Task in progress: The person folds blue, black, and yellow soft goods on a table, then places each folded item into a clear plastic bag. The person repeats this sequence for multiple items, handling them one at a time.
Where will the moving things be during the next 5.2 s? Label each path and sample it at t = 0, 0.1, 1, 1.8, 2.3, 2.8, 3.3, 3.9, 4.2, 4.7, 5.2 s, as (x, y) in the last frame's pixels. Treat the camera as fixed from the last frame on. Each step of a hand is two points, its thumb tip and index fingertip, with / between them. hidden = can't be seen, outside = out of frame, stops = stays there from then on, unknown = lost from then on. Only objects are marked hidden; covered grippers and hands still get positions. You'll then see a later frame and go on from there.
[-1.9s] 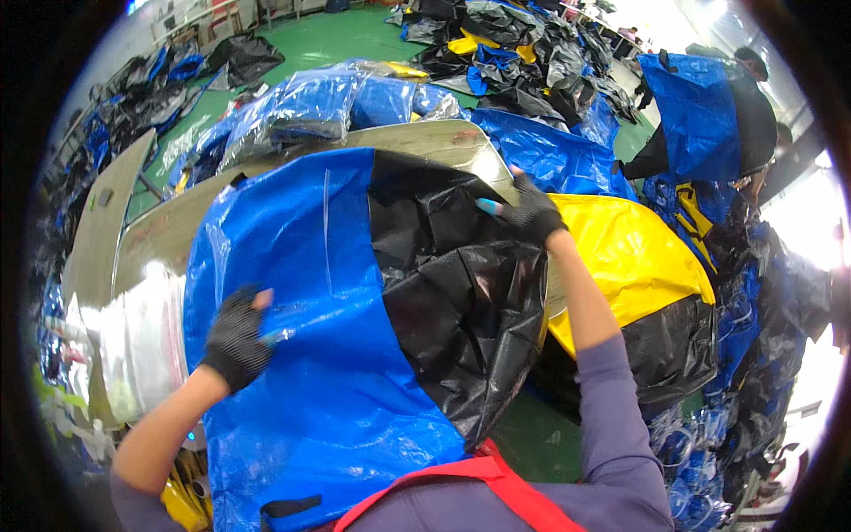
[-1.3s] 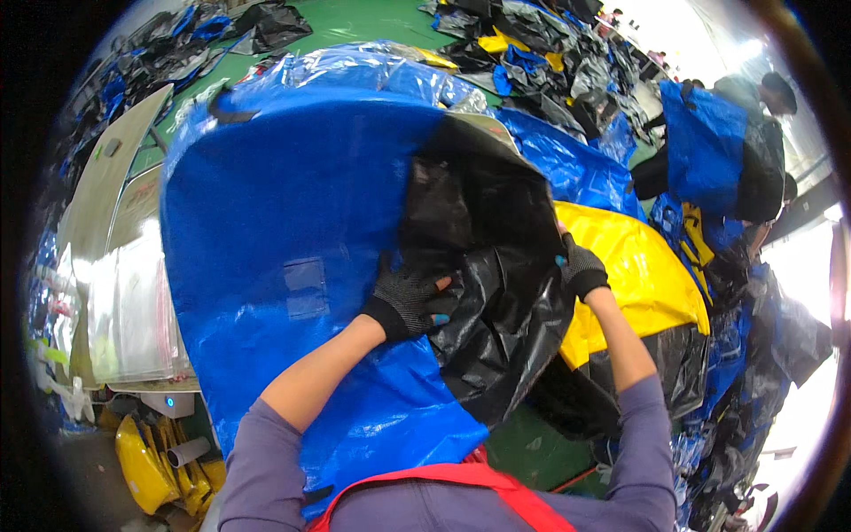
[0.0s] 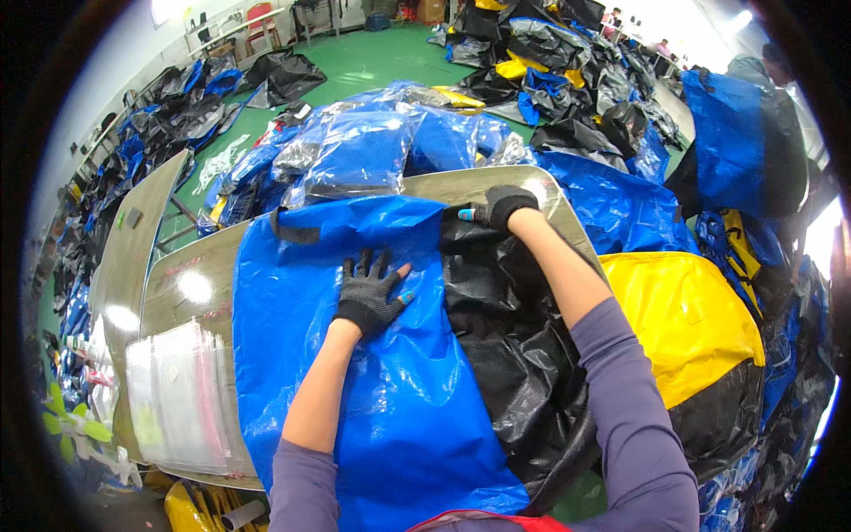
blue and black tarp bag: (406, 352) (406, 351) (427, 411) (453, 405) (459, 382) (437, 374) (445, 387) (450, 386) (447, 379) (441, 372) (461, 385)
left hand: (416, 297)/(413, 261) (425, 298)/(422, 263) (301, 374)/(281, 350) (431, 370)/(433, 333) (502, 391)/(524, 368) (261, 462)/(254, 452) (285, 397)/(258, 361) (399, 403)/(387, 375) (403, 394)/(394, 378) (376, 370)/(365, 342) (475, 372)/(488, 343)
right hand: (455, 213)/(484, 197) (454, 217)/(478, 201) (507, 338)/(486, 316) (555, 364)/(555, 304) (545, 376)/(547, 361) (546, 369)/(560, 358) (552, 365)/(559, 349) (518, 377)/(521, 335) (535, 373)/(539, 352) (519, 360)/(527, 343) (594, 349)/(598, 317)

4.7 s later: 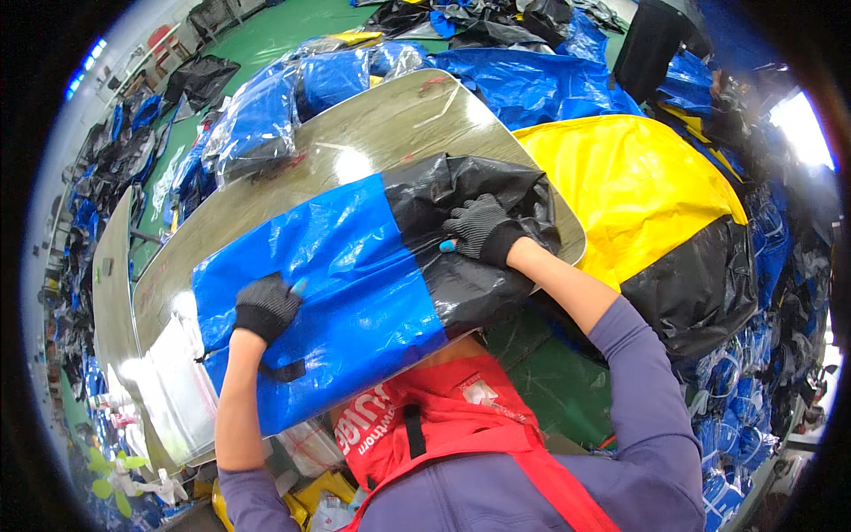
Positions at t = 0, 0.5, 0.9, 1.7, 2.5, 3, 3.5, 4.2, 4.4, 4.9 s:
blue and black tarp bag: (372, 279) (389, 285) (391, 285) (371, 289) (381, 279) (367, 278) (325, 306) stops
left hand: (312, 294)/(300, 273) (405, 270)/(409, 239) (424, 302)/(435, 272) (252, 363)/(240, 363) (404, 281)/(373, 238) (453, 262)/(421, 216) (418, 347)/(417, 288) (305, 321)/(285, 290) (250, 331)/(211, 318) (222, 334)/(215, 329)
right hand: (448, 249)/(453, 231) (518, 217)/(515, 185) (451, 278)/(451, 252) (422, 199)/(443, 193) (492, 203)/(481, 184) (483, 237)/(500, 204) (372, 303)/(353, 250) (346, 315)/(332, 260) (311, 309)/(302, 260) (303, 318)/(290, 295)

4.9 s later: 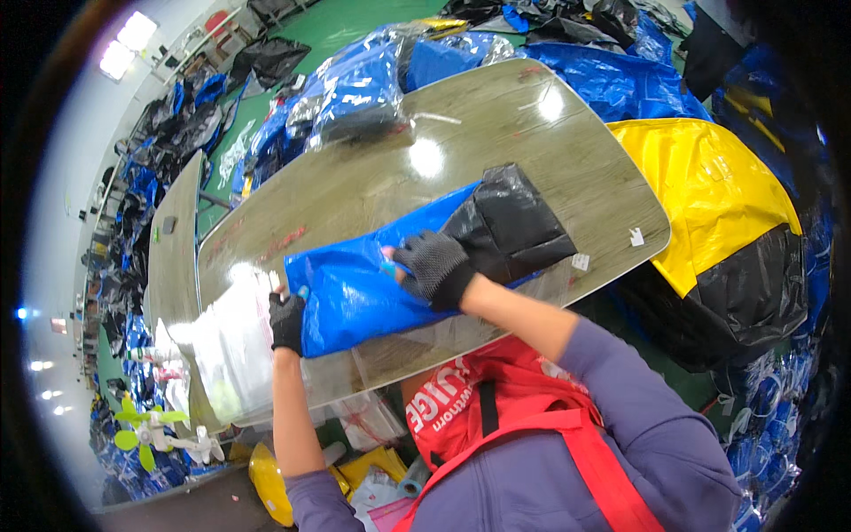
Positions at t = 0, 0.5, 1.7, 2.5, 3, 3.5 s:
blue and black tarp bag: (425, 266) (482, 227) (463, 253) (475, 169) (516, 252) (600, 288)
clear plastic bag: hidden hidden (486, 300) (486, 300) (486, 300) (444, 250)
left hand: (303, 290)/(293, 286) (508, 183)/(470, 168) (427, 221)/(411, 194) (446, 205)/(437, 197) (500, 274)/(467, 243) (417, 249)/(410, 213)
right hand: (405, 276)/(393, 251) (427, 310)/(420, 284) (490, 239)/(489, 189) (546, 221)/(531, 179) (554, 260)/(545, 234) (647, 280)/(634, 265)

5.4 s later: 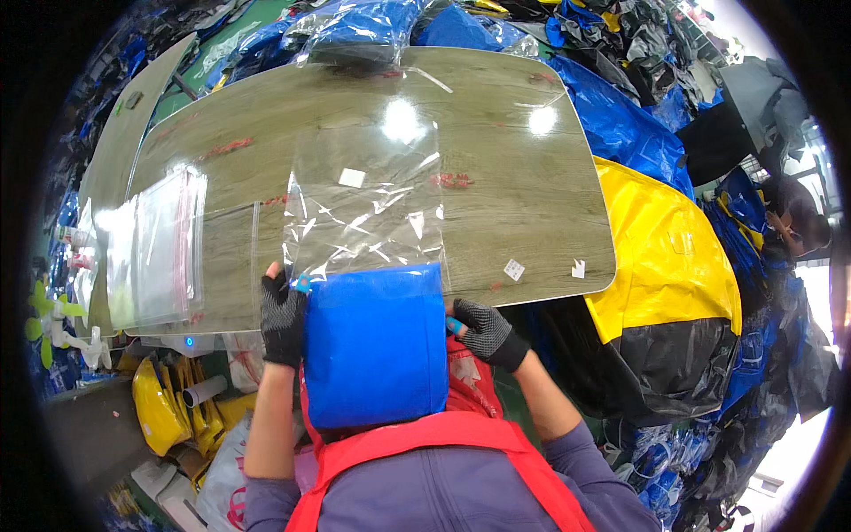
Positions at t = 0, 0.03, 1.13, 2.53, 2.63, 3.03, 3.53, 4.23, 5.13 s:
blue and black tarp bag: (375, 346) (376, 345) (397, 357) (406, 349) (409, 354) (396, 353) (397, 355) (410, 361) (398, 362)
clear plastic bag: (366, 206) (365, 206) (402, 239) (408, 272) (411, 274) (404, 292) (395, 289) (403, 317) (392, 339)
left hand: (311, 280)/(293, 258) (311, 278)/(293, 258) (355, 362)/(339, 323) (373, 377)/(340, 314) (382, 397)/(356, 344) (334, 339)/(347, 332) (368, 413)/(339, 370) (368, 392)/(358, 339) (362, 395)/(354, 350)
right hand: (441, 308)/(444, 304) (438, 319)/(441, 314) (447, 380)/(448, 341) (447, 392)/(448, 369) (455, 384)/(458, 364) (449, 358)/(438, 332) (444, 402)/(454, 352) (461, 372)/(443, 336) (446, 372)/(438, 337)

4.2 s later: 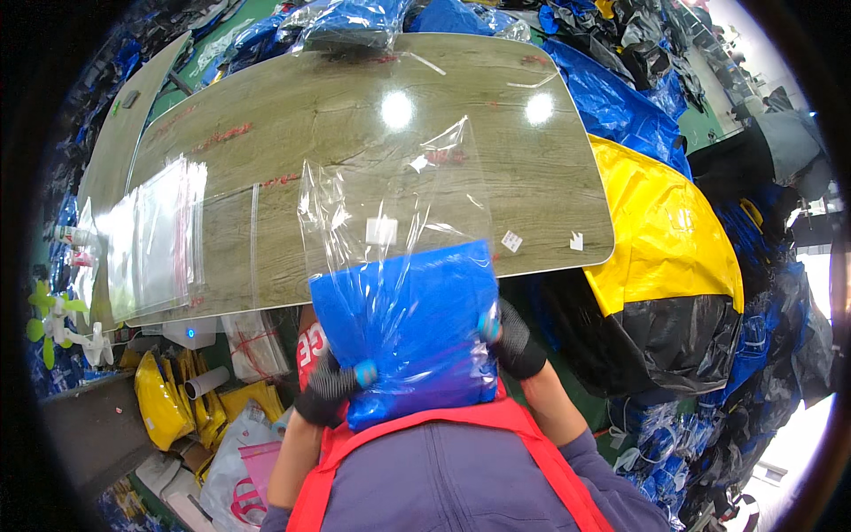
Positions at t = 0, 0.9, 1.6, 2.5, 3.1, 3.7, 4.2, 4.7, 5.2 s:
blue and black tarp bag: (410, 332) (398, 335) (390, 336) (403, 315) (468, 335) (385, 334) (377, 338) (376, 352) (394, 352)
clear plastic bag: (399, 273) (391, 300) (390, 327) (403, 324) (393, 333) (385, 341) (377, 336) (375, 350) (394, 352)
left hand: (367, 365)/(358, 314) (362, 369)/(354, 327) (347, 366)/(345, 344) (369, 199)/(365, 162) (476, 232)/(472, 189) (334, 275)/(319, 248) (309, 270)/(314, 264) (296, 292)/(315, 251) (346, 311)/(355, 271)
right hand: (461, 340)/(443, 308) (446, 343)/(438, 310) (439, 346)/(432, 306) (414, 329)/(419, 253) (360, 334)/(372, 297) (434, 297)/(431, 270) (437, 226)/(434, 234) (400, 260)/(408, 253) (424, 243)/(429, 239)

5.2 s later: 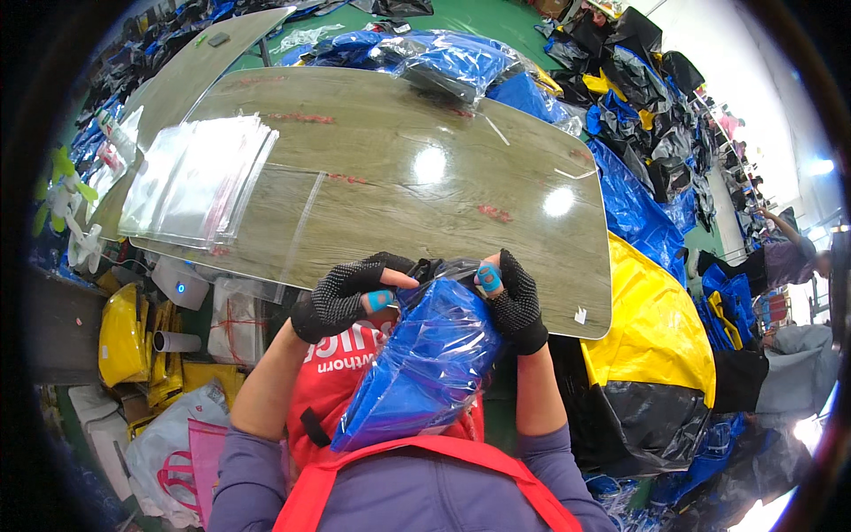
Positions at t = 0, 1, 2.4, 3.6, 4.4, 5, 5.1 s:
blue and black tarp bag: (423, 356) (460, 347) (463, 353) (444, 312) (479, 140) (398, 329) (394, 330)
clear plastic bag: (423, 356) (459, 352) (465, 356) (449, 298) (475, 130) (403, 295) (398, 309)
left hand: (398, 303)/(415, 271) (444, 314)/(436, 297) (455, 312)/(451, 288) (334, 220)/(350, 232) (278, 107)/(270, 102) (352, 245)/(359, 253) (350, 249)/(354, 257)
right hand: (478, 270)/(477, 270) (483, 239)/(470, 242) (473, 250)/(459, 256) (518, 213)/(485, 193) (616, 195)/(637, 172) (437, 265)/(431, 262) (435, 267)/(439, 267)

